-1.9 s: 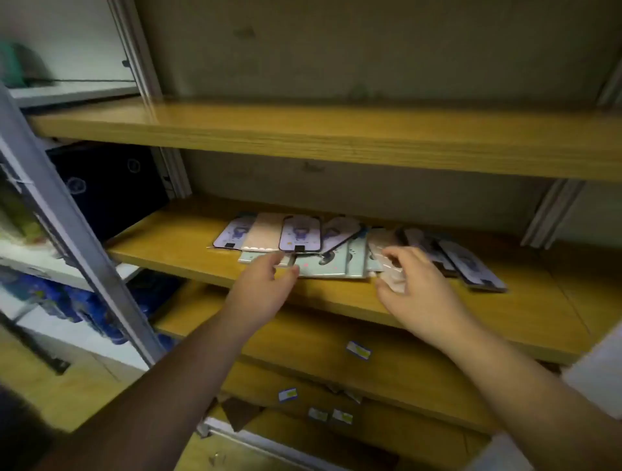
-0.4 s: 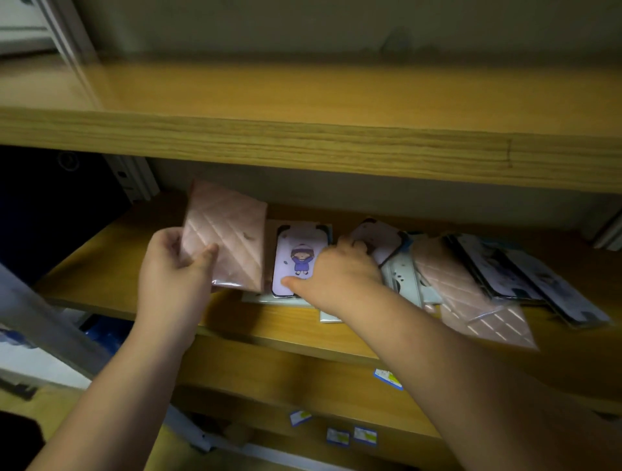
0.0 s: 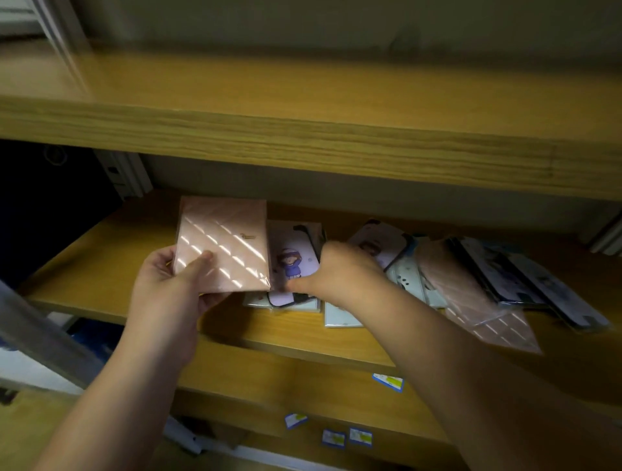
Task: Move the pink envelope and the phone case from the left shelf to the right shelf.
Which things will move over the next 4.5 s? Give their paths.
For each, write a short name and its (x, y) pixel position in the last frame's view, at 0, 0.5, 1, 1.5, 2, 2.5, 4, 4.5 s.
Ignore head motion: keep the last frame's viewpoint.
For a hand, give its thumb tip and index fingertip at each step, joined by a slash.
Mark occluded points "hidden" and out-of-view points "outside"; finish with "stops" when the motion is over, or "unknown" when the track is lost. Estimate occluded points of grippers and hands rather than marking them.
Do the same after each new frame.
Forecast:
pink quilted envelope: (224, 245) (226, 250) (299, 273) outside outside outside outside outside
purple cartoon phone case: (293, 262) (296, 254) (467, 275) outside outside outside outside outside
left hand: (207, 251)/(192, 241) (210, 258)/(200, 248) (280, 291)/(281, 268) outside outside outside outside outside
right hand: (278, 283)/(314, 265) (294, 270)/(306, 261) (499, 284)/(489, 280) outside unknown

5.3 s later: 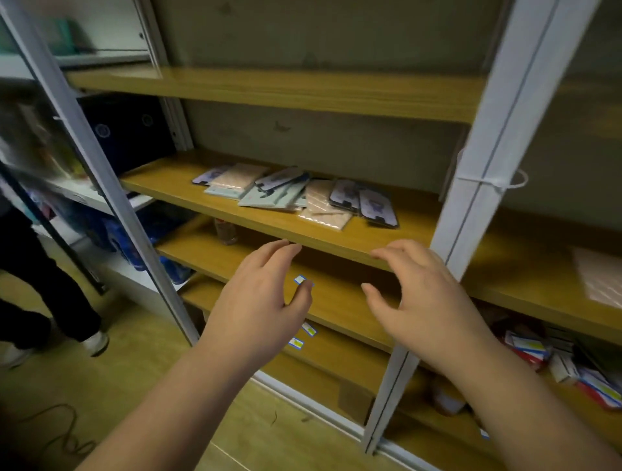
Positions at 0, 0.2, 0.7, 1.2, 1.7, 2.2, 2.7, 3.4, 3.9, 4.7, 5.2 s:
pink quilted envelope: (238, 177) (238, 177) (238, 177) (238, 177) (240, 173) (225, 168) (227, 167) (267, 176) (323, 235) outside outside
purple cartoon phone case: (280, 179) (280, 179) (280, 179) (280, 179) (280, 179) (276, 175) (283, 172) (321, 177) (398, 253) outside outside
left hand: (311, 278)/(301, 235) (290, 247)/(279, 213) (253, 199)/(245, 181) (234, 174)/(229, 169) (236, 173)/(226, 166) (216, 164)/(217, 161) (216, 166)/(218, 160) (254, 171)/(257, 166) (305, 231)/(307, 219) (618, 317)/(601, 278) outside
right hand: (364, 285)/(365, 248) (331, 258)/(333, 227) (286, 202)/(288, 187) (270, 189)/(277, 178) (268, 188)/(277, 179) (262, 175)/(296, 175) (275, 178)/(292, 175) (339, 179)/(335, 175) (436, 261)/(433, 251) outside outside

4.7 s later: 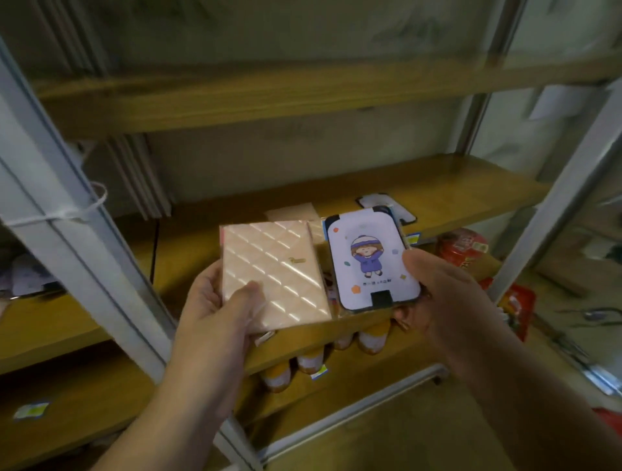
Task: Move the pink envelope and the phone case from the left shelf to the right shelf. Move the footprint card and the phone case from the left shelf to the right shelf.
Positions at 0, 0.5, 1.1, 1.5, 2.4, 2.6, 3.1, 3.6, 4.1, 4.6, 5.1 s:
pink quilted envelope: (275, 274) (301, 218) (292, 222) stops
purple cartoon phone case: (370, 259) (383, 215) (399, 195) (391, 209) (375, 209) stops
left hand: (255, 282)/(234, 254) (301, 219)/(293, 206) (340, 226)/(328, 207) (356, 237)/(339, 219) (131, 366)/(104, 330) outside outside outside outside outside outside
right hand: (402, 255)/(387, 256) (406, 210)/(395, 210) (415, 189)/(412, 184) (406, 200)/(409, 204) (212, 319)/(187, 292) (60, 398)/(37, 356) outside outside outside outside outside

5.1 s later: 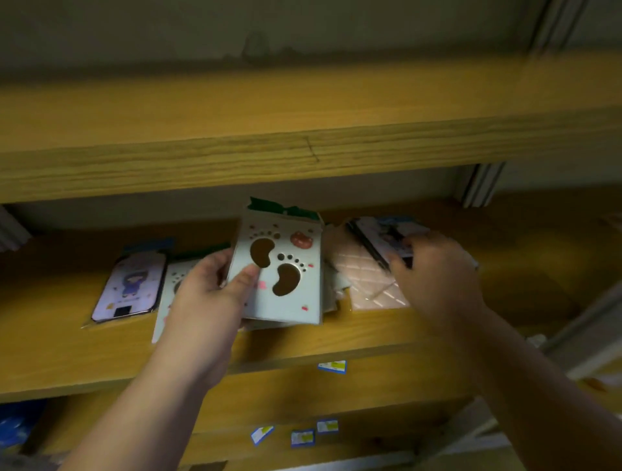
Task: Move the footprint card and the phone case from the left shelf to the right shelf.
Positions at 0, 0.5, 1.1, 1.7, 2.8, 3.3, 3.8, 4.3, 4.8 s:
mint footprint card: (277, 264) (313, 263) (329, 265) (590, 398) outside outside outside outside outside
purple cartoon phone case: (386, 241) (381, 245) (409, 254) outside outside outside outside outside outside
left hand: (251, 264)/(248, 248) (290, 264)/(289, 249) (305, 270)/(297, 250) (589, 430)/(548, 376) outside outside outside outside outside
right hand: (397, 253)/(412, 252) (368, 264)/(406, 245) (423, 256)/(423, 249) outside outside outside outside outside outside

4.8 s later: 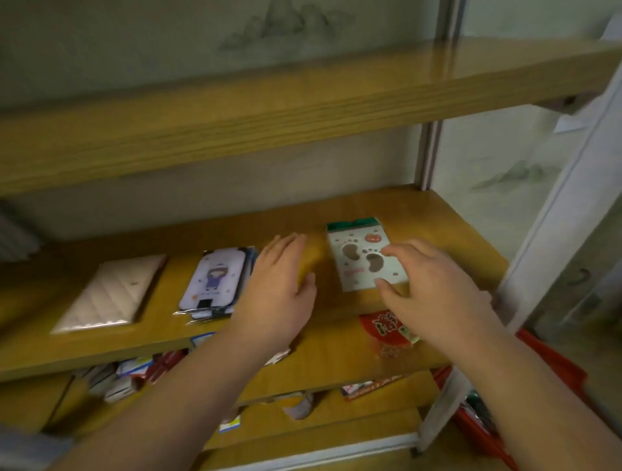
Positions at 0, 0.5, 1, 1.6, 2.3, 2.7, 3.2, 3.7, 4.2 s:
left hand: (309, 271)/(300, 232) (107, 337)/(94, 293) outside outside outside outside outside outside outside
right hand: (374, 279)/(379, 242) (203, 304)/(209, 270) outside outside outside outside outside outside outside

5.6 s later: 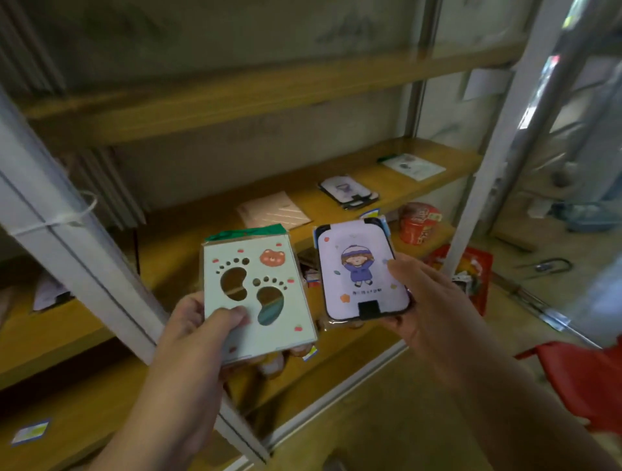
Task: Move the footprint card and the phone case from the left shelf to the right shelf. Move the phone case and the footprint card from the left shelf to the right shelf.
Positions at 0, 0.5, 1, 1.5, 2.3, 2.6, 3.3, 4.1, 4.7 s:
mint footprint card: (256, 293) (313, 202) (320, 182) (387, 156) (423, 153) (427, 146) hidden hidden hidden
purple cartoon phone case: (361, 270) (384, 197) (351, 183) (345, 184) (345, 184) (345, 184) (345, 184) hidden hidden
left hand: (246, 307)/(231, 290) (309, 209)/(295, 197) (316, 191)/(304, 183) (382, 167)/(370, 160) (415, 166)/(399, 158) (405, 169)/(390, 155) (284, 267)/(242, 242) outside outside
right hand: (388, 265)/(375, 257) (400, 194)/(395, 195) (359, 178)/(365, 186) (428, 159)/(424, 147) (458, 157)/(449, 143) (423, 163)/(413, 150) (315, 225)/(300, 206) outside outside

